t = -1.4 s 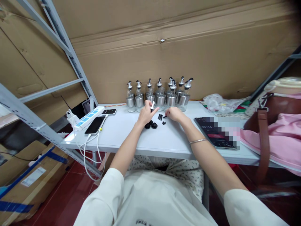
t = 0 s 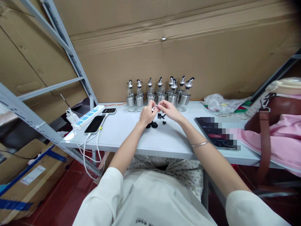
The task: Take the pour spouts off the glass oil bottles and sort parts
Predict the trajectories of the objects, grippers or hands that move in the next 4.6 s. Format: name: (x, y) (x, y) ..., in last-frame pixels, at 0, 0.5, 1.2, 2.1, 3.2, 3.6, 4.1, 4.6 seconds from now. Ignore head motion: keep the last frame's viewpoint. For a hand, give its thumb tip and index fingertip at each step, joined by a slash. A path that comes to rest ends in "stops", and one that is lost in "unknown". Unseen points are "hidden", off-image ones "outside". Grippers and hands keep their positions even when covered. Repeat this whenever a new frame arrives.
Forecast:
silver pour spout body: (155, 108) (157, 107) (154, 105) (154, 106) (162, 108) (160, 105) (154, 104) (150, 102)
small black spout cap: (157, 105) (159, 104) (164, 107) (165, 120) stops
left hand: (156, 108)/(156, 107) (159, 108)/(159, 105) (157, 104)/(156, 103) (156, 105)/(155, 104) (163, 108)/(160, 108) (160, 105)/(156, 108) (153, 96)/(150, 107) (148, 95)/(146, 106)
right hand: (157, 105)/(159, 107) (158, 102)/(162, 108) (164, 109)/(164, 111) (165, 118)/(166, 121) (162, 98)/(169, 107) (161, 96)/(164, 107) (159, 101)/(160, 110) (153, 106)/(153, 104)

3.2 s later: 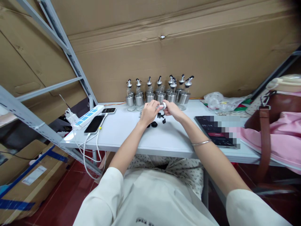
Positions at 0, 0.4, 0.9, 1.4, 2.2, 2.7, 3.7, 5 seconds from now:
silver pour spout body: (161, 107) (159, 105) (154, 103) (149, 102) (144, 103) (146, 110) (148, 112) hidden
black rubber spout stopper: hidden hidden (157, 103) (154, 103) (159, 102) (156, 106) (154, 120) (154, 120)
glass oil bottle with steel sleeve: (172, 97) (172, 97) (172, 97) (172, 97) (172, 97) (172, 97) (172, 97) (157, 104)
silver pour spout body: (173, 84) (173, 84) (173, 84) (173, 84) (173, 84) (173, 84) (173, 84) (169, 90)
left hand: (162, 107)/(159, 107) (159, 105)/(155, 107) (152, 96)/(149, 106) (148, 94)/(145, 105) (142, 98)/(142, 107) (144, 108)/(146, 110) (151, 114)/(150, 111) (158, 112)/(155, 100)
right hand: (161, 97)/(168, 106) (160, 95)/(164, 107) (158, 100)/(159, 109) (153, 105)/(153, 104) (159, 104)/(156, 102) (159, 109)/(156, 106) (158, 116)/(155, 117) (163, 84)/(163, 88)

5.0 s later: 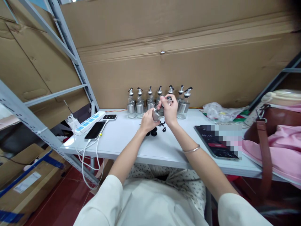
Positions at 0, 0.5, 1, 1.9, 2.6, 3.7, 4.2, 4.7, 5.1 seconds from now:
glass oil bottle with steel sleeve: (158, 113) (156, 113) (157, 114) (152, 112) (152, 111) (154, 111) (173, 112) stops
silver pour spout body: (169, 100) (169, 106) (170, 107) (164, 104) (168, 104) (168, 108) (181, 106) (183, 107) (179, 107)
left hand: (158, 121)/(156, 108) (153, 119)/(154, 109) (153, 120)/(155, 110) (149, 119)/(150, 109) (147, 115)/(149, 106) (155, 116)/(151, 105) (138, 108)/(136, 105) stops
right hand: (164, 95)/(164, 98) (169, 94)/(170, 104) (171, 93)/(170, 106) (169, 100)/(160, 103) (177, 94)/(164, 103) (159, 105)/(161, 106) (173, 101)/(176, 103) (175, 102)/(178, 104) (174, 104)/(176, 103)

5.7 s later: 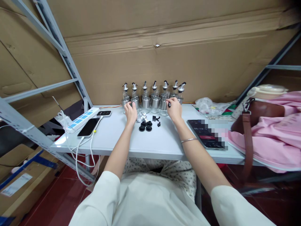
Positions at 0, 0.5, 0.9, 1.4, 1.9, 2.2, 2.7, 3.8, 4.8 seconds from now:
silver pour spout body: (169, 104) (170, 104) (170, 103) (163, 106) (154, 110) (151, 113) (151, 114) (152, 112) (148, 111)
small black spout lever: hidden hidden hidden hidden hidden hidden hidden (155, 108) (160, 117)
left hand: (132, 103)/(132, 103) (134, 104)/(134, 102) (137, 105)/(136, 104) (155, 115)/(153, 106) (155, 115)/(152, 112) (152, 116)/(152, 110) (153, 115)/(151, 113) (152, 113)/(151, 114) (149, 112)/(148, 112)
right hand: (168, 103)/(164, 101) (169, 107)/(166, 99) (167, 105)/(167, 99) (155, 104)/(161, 107) (150, 108)/(155, 109) (149, 108)/(151, 112) (149, 109)/(151, 114) (156, 103)/(155, 109) (163, 116)/(162, 116)

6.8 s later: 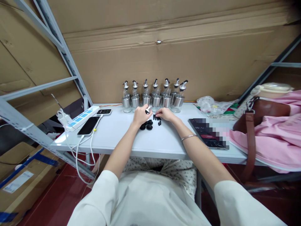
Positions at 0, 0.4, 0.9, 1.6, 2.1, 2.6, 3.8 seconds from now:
small black spout cap: hidden hidden hidden (155, 108) (159, 109) (162, 112) (159, 119)
left hand: (150, 111)/(149, 111) (150, 111)/(148, 111) (150, 111)/(149, 111) (156, 112)/(150, 113) stops
right hand: (156, 116)/(155, 116) (156, 116)/(156, 116) (159, 116)/(158, 116) (151, 104)/(159, 109) (157, 109)/(164, 110) (161, 116)/(162, 115) (155, 114)/(156, 117)

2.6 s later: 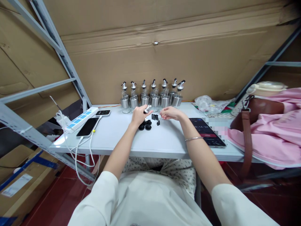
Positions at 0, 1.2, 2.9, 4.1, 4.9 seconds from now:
silver pour spout body: (148, 109) (148, 109) (151, 107) (154, 106) (142, 110)
black rubber spout stopper: hidden hidden (154, 107) (156, 106) (146, 107)
small black spout cap: (161, 112) (158, 119) hidden hidden hidden
left hand: (153, 111)/(147, 112) (154, 111)/(148, 113) (151, 101)/(146, 111) (153, 105)/(152, 110) (143, 100)/(139, 111)
right hand: (159, 116)/(161, 115) (154, 114)/(155, 118) (155, 100)/(157, 112) (157, 99)/(160, 111) (145, 108)/(147, 112)

